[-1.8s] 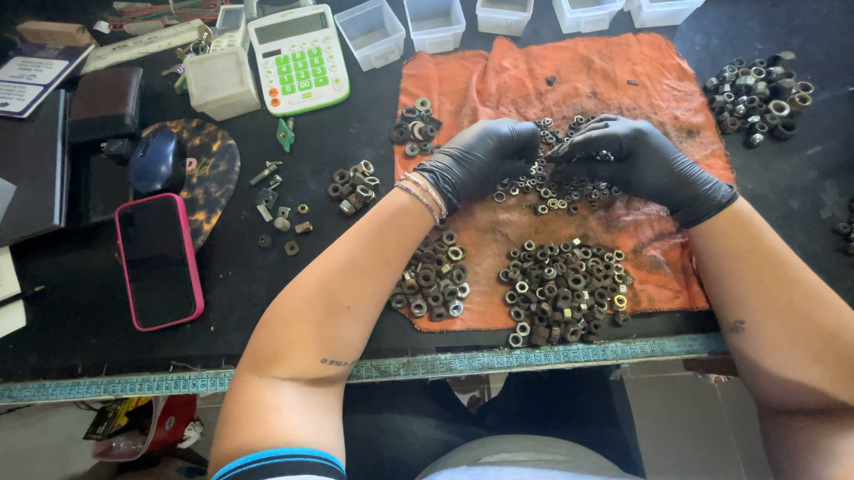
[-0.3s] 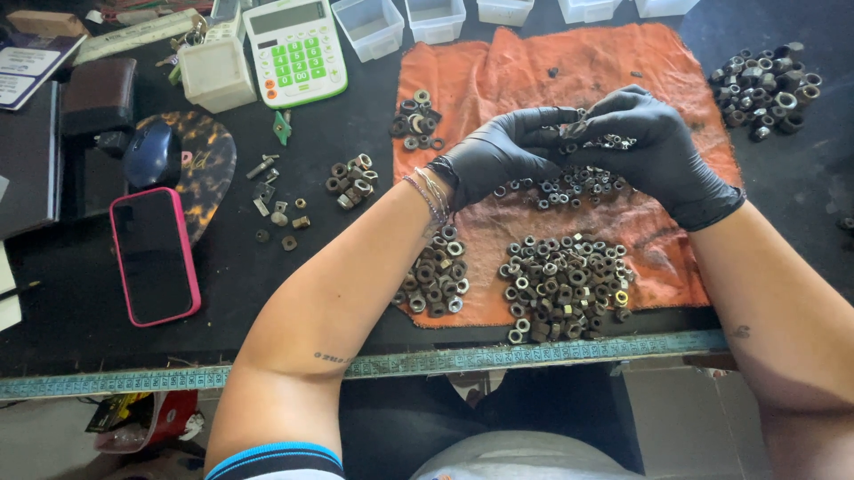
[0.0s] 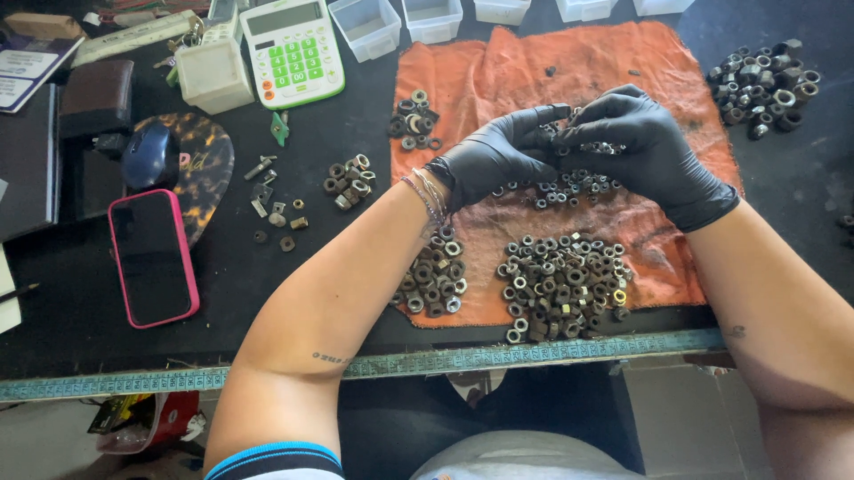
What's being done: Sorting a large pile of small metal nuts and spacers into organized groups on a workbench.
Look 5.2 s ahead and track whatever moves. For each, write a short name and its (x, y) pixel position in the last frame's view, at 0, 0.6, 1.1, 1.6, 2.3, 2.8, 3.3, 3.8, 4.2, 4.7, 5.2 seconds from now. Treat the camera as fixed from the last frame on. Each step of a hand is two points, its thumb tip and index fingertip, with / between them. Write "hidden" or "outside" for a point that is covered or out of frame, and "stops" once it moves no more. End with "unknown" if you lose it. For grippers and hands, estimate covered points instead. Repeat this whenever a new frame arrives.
left hand: (552, 176)/(572, 110) (560, 187)/(575, 129) (552, 154)/(565, 145) (556, 158)/(568, 150) (568, 196)/(590, 168) (559, 191)/(586, 143) (512, 174)/(517, 146) (508, 161)/(518, 159) (516, 153)/(529, 150) (517, 145)/(549, 117) (517, 149)/(523, 148)
right hand: (567, 163)/(568, 139) (555, 155)/(561, 137) (797, 188)/(821, 174) (847, 212)/outside (663, 218)/(667, 190) (669, 188)/(670, 180) outside (569, 138)/(563, 135) (574, 155)/(571, 144) (587, 142)/(583, 136) (600, 148)/(587, 136)

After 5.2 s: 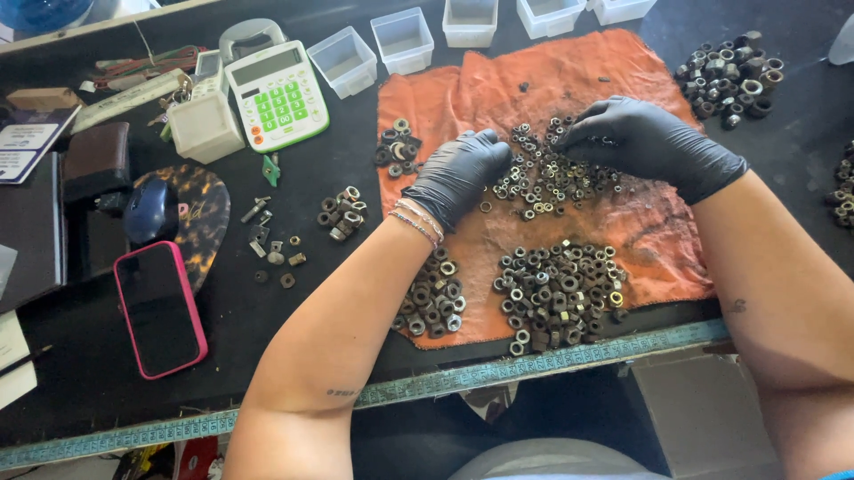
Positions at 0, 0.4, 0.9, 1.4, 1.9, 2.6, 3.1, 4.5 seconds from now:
left hand: (494, 167)/(500, 165) (491, 160)/(502, 160) (504, 201)/(515, 173) (502, 204)/(516, 172) (501, 203)/(513, 171) (501, 202)/(516, 169) (500, 202)/(517, 168) (498, 204)/(510, 171)
right hand: (571, 159)/(558, 149) (593, 139)/(589, 131) (591, 155)/(586, 145) (583, 147)/(576, 141) (577, 163)/(564, 157) (564, 136)/(549, 126) (551, 134)/(547, 132) (587, 97)/(592, 94)

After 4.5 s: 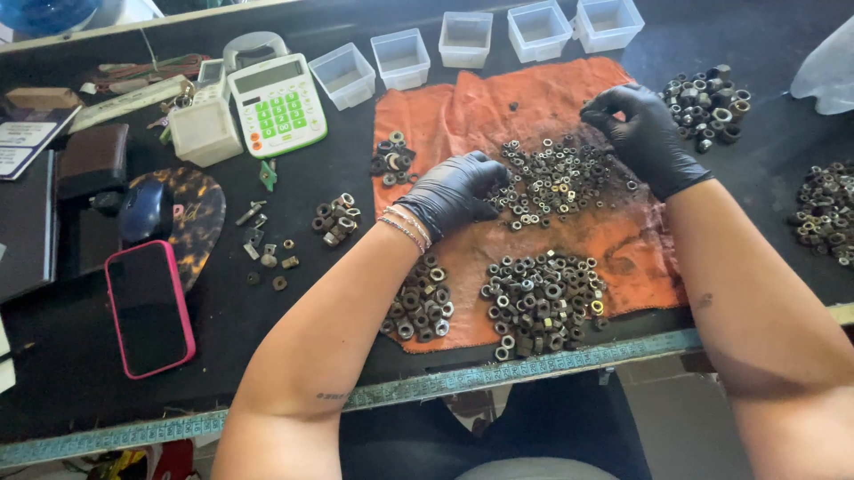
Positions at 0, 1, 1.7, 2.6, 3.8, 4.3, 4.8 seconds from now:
left hand: (494, 215)/(506, 184) (494, 215)/(509, 183) (491, 213)/(504, 188) (499, 212)/(508, 183) (498, 181)/(518, 155) (503, 181)/(526, 156) (491, 184)/(529, 150)
right hand: (580, 116)/(584, 114) (571, 134)/(570, 125) (828, 199)/(840, 191) (573, 141)/(570, 133) (559, 145)/(559, 144) (560, 160)/(556, 151) (548, 181)/(543, 172)

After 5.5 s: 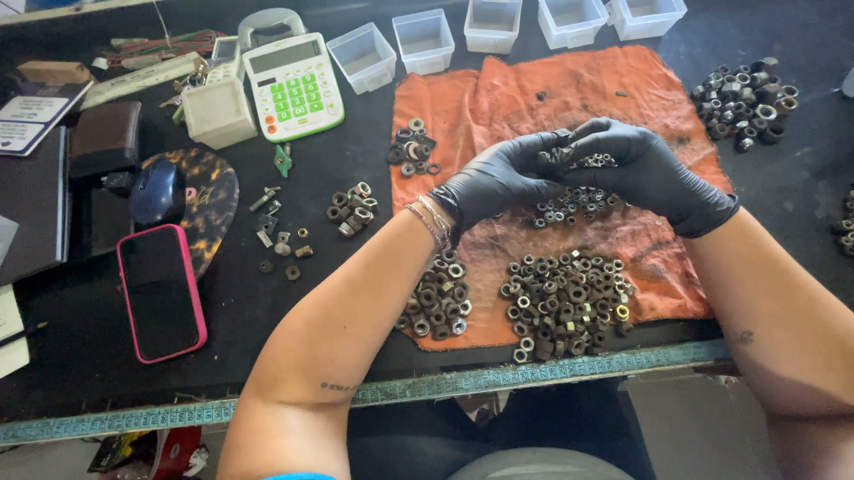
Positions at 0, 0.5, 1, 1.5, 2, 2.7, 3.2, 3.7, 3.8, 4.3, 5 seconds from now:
handful of small metal nuts: (558, 155) (603, 151) (589, 167) (546, 163) (554, 168) hidden hidden hidden hidden hidden hidden
left hand: (570, 196)/(572, 132) (542, 193)/(561, 138) (533, 195)/(545, 139) (537, 208)/(549, 141) (544, 209)/(547, 127) (529, 187)/(547, 155) (519, 190)/(552, 178) (523, 180)/(549, 164) (530, 184)/(565, 162) (528, 183)/(524, 179) (519, 185)/(533, 183)
right hand: (562, 186)/(561, 165) (583, 163)/(576, 152) (564, 181)/(560, 170) (548, 183)/(544, 171) (551, 188)/(551, 178) outside (681, 179)/(673, 166) (594, 177)/(584, 168) (591, 178)/(579, 168) (591, 179)/(584, 169) (602, 185)/(597, 164)

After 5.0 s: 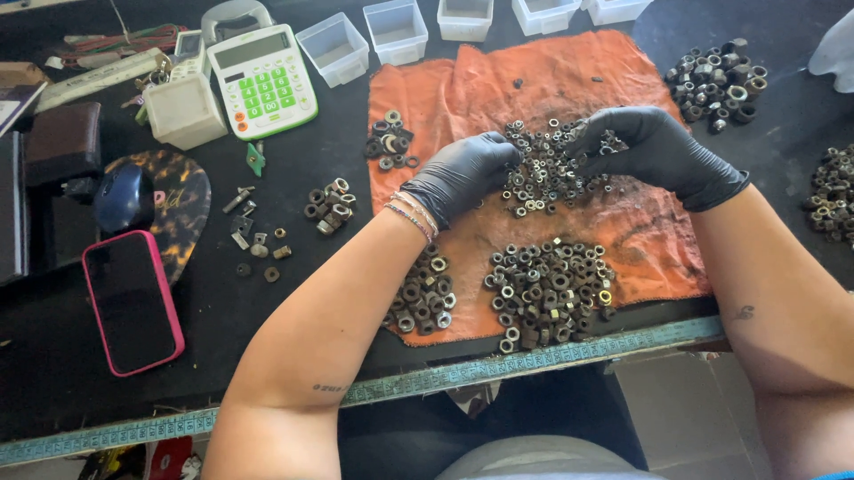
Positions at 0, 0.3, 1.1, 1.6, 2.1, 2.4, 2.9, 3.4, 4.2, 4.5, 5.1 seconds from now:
handful of small metal nuts: hidden hidden hidden hidden hidden hidden hidden hidden (578, 144) (592, 128) (571, 136)
left hand: (501, 176)/(514, 173) (495, 178)/(510, 177) (501, 175)/(529, 171) (520, 191)/(526, 171) (509, 174)/(526, 157) (528, 194)/(546, 156) (509, 184)/(516, 165) (511, 177)/(514, 163) (539, 167)/(550, 131) (529, 174)/(537, 124) (518, 183)/(526, 128)
right hand: (582, 173)/(576, 152) (588, 168)/(583, 149) outside (592, 127)/(589, 123) (566, 164)/(568, 152) (558, 156)/(554, 150) (568, 151)/(571, 148) (562, 153)/(561, 141) (539, 165)/(543, 144) (554, 139)/(558, 123) (544, 164)/(545, 155)

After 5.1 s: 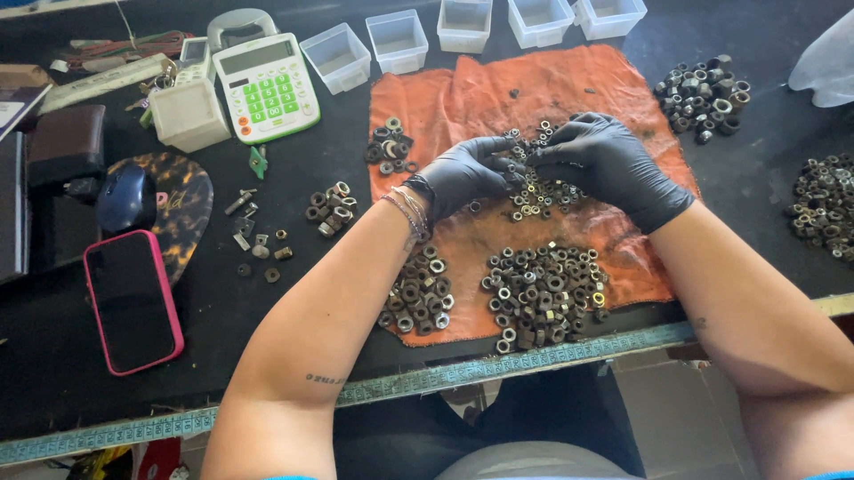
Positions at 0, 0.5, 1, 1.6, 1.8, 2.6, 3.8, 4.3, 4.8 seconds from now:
handful of small metal nuts: (565, 148) (547, 154) (531, 160) (587, 168) (573, 178) (550, 177) hidden hidden hidden
left hand: (514, 193)/(522, 139) (512, 196)/(523, 140) (512, 194)/(529, 143) (515, 160)/(522, 146) (513, 156)/(518, 143) (508, 144)/(507, 142) (523, 142)/(530, 158) (517, 159)/(524, 155) (505, 155)/(515, 144)
right hand: (539, 175)/(540, 166) (540, 173)/(540, 165) (535, 176)/(535, 163) (554, 189)/(550, 178) (539, 204)/(537, 194) (533, 194)/(530, 180) (560, 141)/(561, 132) (602, 173)/(594, 157) (595, 142)/(587, 129)

